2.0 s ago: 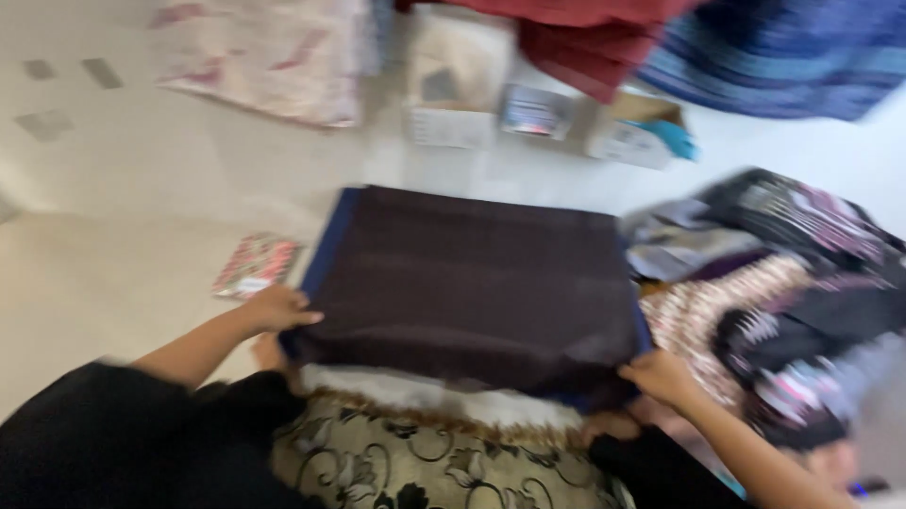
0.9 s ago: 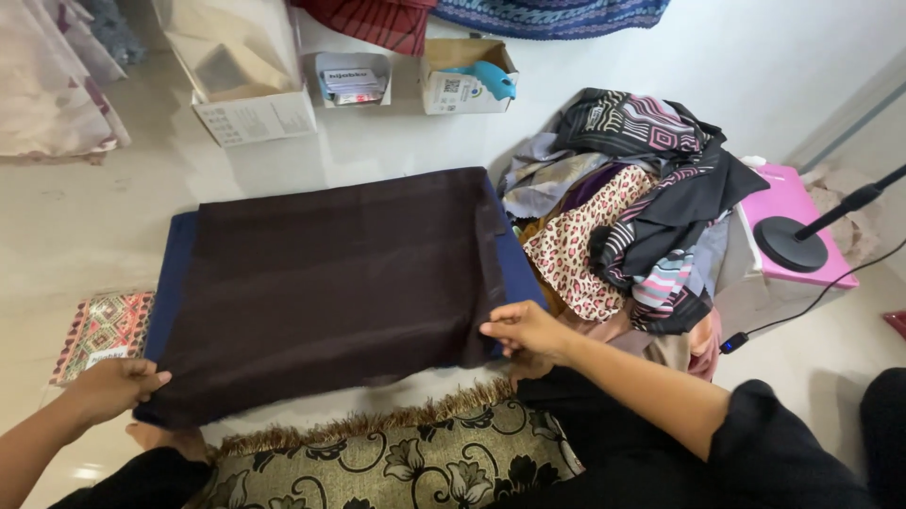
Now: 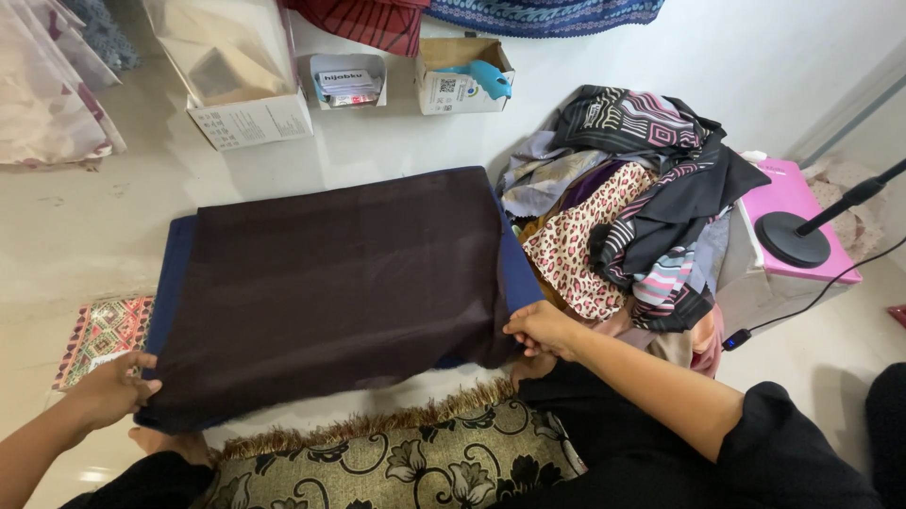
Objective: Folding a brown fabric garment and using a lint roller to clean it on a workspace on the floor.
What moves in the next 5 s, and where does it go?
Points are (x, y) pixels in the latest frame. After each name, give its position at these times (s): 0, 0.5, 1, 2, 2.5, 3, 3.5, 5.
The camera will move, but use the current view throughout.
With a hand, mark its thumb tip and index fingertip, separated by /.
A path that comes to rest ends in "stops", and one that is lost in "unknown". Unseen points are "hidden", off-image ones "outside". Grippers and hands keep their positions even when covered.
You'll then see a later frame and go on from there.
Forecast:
dark brown fabric: (340, 290) (343, 290) (340, 289) (339, 289) (353, 283) (354, 258) (348, 206) (352, 265)
left hand: (154, 385)/(160, 373) (175, 379)/(149, 361) (140, 383)/(142, 361) (157, 372)/(145, 364) (156, 357)/(169, 363) (160, 292)/(152, 287) (148, 201)/(166, 208) (221, 323)/(217, 300)
right hand: (508, 328)/(521, 339) (505, 329)/(518, 337) (496, 330)/(509, 342) (511, 323)/(518, 328) (547, 279)/(548, 272) (520, 230)/(519, 240) (525, 162)/(529, 172) (495, 254)/(502, 245)

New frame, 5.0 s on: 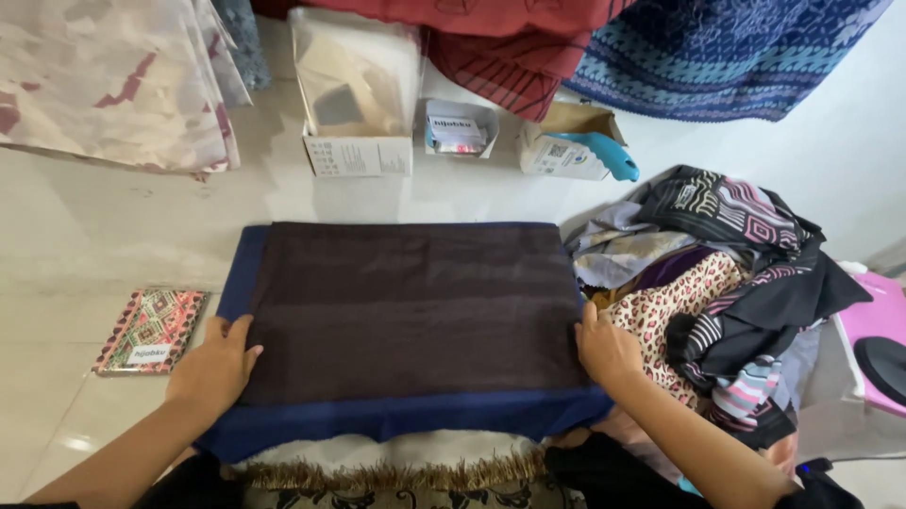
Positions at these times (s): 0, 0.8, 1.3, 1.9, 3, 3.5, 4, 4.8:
blue lint roller: (603, 150) (603, 150) (586, 154) (477, 244) (544, 334) (432, 298) (394, 304) (565, 275)
left hand: (276, 354)/(275, 327) (303, 362)/(305, 316) (228, 349)/(210, 310) (236, 359)/(221, 324) (270, 360)/(267, 320) (269, 339)/(265, 309) (284, 352)/(276, 308) (287, 346)/(282, 310)
right hand: (564, 326)/(572, 317) (530, 344)/(537, 301) (602, 133)/(611, 144) (544, 259)/(520, 222) (624, 336)/(560, 315) (480, 299)/(454, 273) (436, 297)/(410, 283) (610, 273)/(586, 258)

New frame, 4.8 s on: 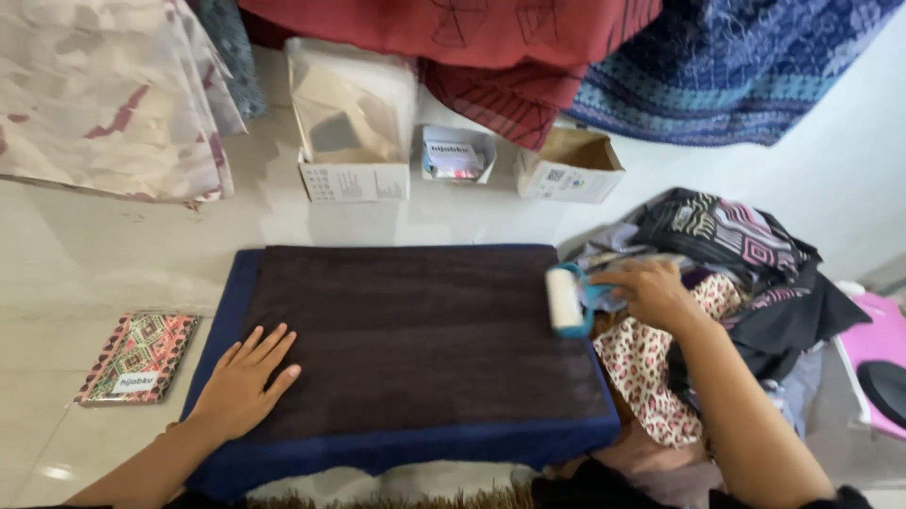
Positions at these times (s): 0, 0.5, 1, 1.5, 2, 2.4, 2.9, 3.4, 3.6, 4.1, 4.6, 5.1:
dark brown fabric: (413, 339) (413, 339) (413, 339) (413, 339) (413, 339) (413, 339) (413, 339) (413, 330) stops
blue lint roller: (573, 298) (369, 298) (536, 287) (580, 280) (605, 144) (596, 181) (591, 169) stops
left hand: (294, 374)/(289, 337) (314, 320)/(304, 290) (316, 331)/(306, 292) (311, 336)/(300, 296) (319, 334)/(308, 293) (321, 334)/(311, 308) (244, 415)/(258, 397) (234, 411)/(235, 401) (229, 371)/(227, 373) stops
right hand: (619, 296)/(595, 280) (407, 287)/(387, 281) (579, 285)/(558, 270) (631, 290)/(614, 267) (646, 197)/(642, 164) (608, 184)/(608, 174) (604, 363)/(592, 352) (616, 406)/(576, 370) (601, 414)/(575, 367) (581, 393)/(575, 363) (581, 336)/(573, 335) (587, 344)/(583, 317)

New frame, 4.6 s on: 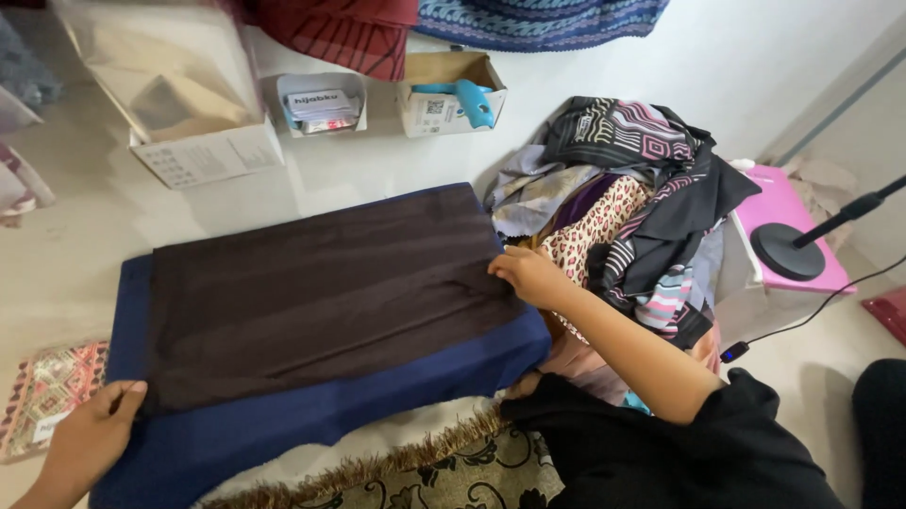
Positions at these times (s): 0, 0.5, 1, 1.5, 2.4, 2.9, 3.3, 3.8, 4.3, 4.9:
left hand: (137, 391)/(139, 398) (133, 396)/(135, 404) (127, 398)/(128, 405) (128, 395)/(131, 403) (131, 397)/(133, 405) (124, 401)/(128, 402) (146, 421)/(148, 410) (131, 418)/(137, 405) (132, 385)/(127, 413) (126, 379)/(123, 412)
right hand: (501, 273)/(493, 274) (509, 280)/(501, 254) (531, 320)/(517, 307) (531, 318)/(519, 308) (505, 290)/(487, 266) (510, 220)/(501, 215) (548, 320)/(529, 318) (541, 337)/(525, 326) (529, 341)/(523, 326) (520, 299)/(519, 308)

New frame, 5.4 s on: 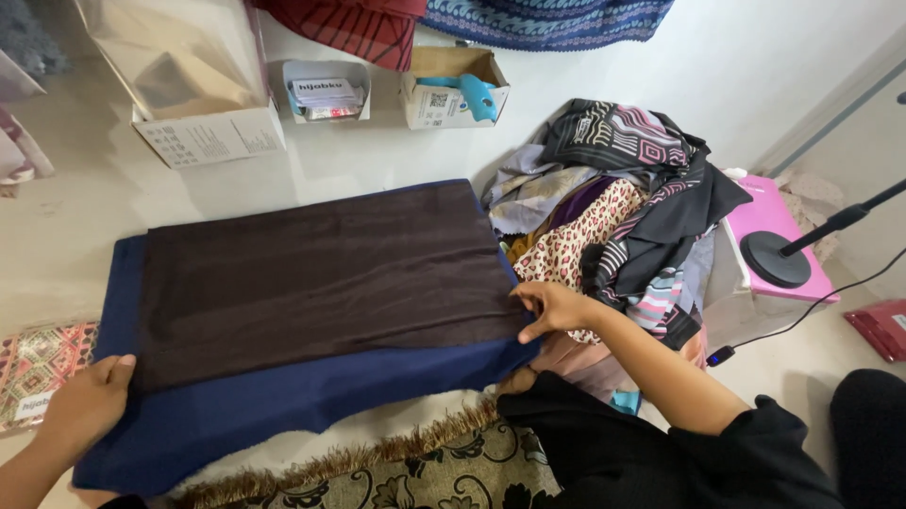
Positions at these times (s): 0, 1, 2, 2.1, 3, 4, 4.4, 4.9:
dark brown fabric: (326, 283) (323, 283) (322, 284) (322, 284) (327, 296) (328, 308) (325, 318) (310, 321)
left hand: (125, 360)/(119, 395) (121, 363)/(118, 390) (120, 359)/(121, 388) (119, 359)/(118, 386) (119, 356)/(124, 356) (167, 302)/(164, 305) (172, 363)/(169, 378) (119, 341)/(150, 348)
right hand: (525, 342)/(512, 308) (516, 295)/(522, 306) (507, 308)/(533, 308) (507, 306)/(532, 309) (531, 300)/(541, 301) (472, 242)/(474, 236) (532, 328)/(542, 323) (537, 265)/(557, 258)

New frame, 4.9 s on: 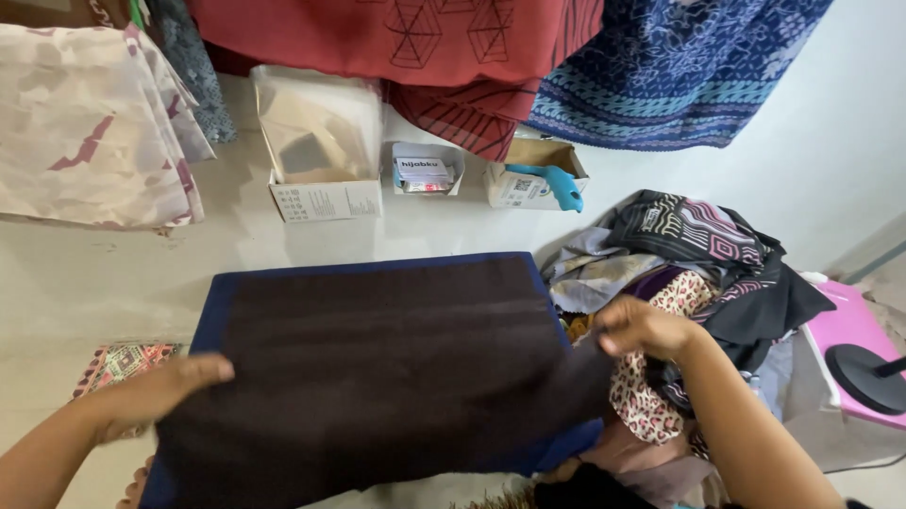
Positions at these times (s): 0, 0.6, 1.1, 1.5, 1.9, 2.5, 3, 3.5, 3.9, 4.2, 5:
dark brown fabric: (385, 375) (391, 353) (393, 359) (388, 367) (393, 367) (391, 366) (396, 370) (365, 349) (395, 363) (429, 392) (403, 386)
left hand: (222, 370)/(241, 379) (229, 297)/(222, 302) (234, 299)/(228, 313) (230, 300)/(227, 307) (227, 295)/(226, 302) (232, 304)/(226, 305) (231, 297)/(224, 293) (108, 283)/(99, 273) outside outside (97, 275)/(82, 259)
right hand: (606, 348)/(627, 343) (519, 272)/(534, 280) (517, 278)/(524, 271) (513, 279)/(523, 272) (515, 275)/(527, 272) (515, 275)/(524, 281) (517, 273)/(518, 263) (555, 251)/(561, 244) (669, 239)/(669, 228) (759, 214)/(762, 198) (621, 264)/(627, 244)

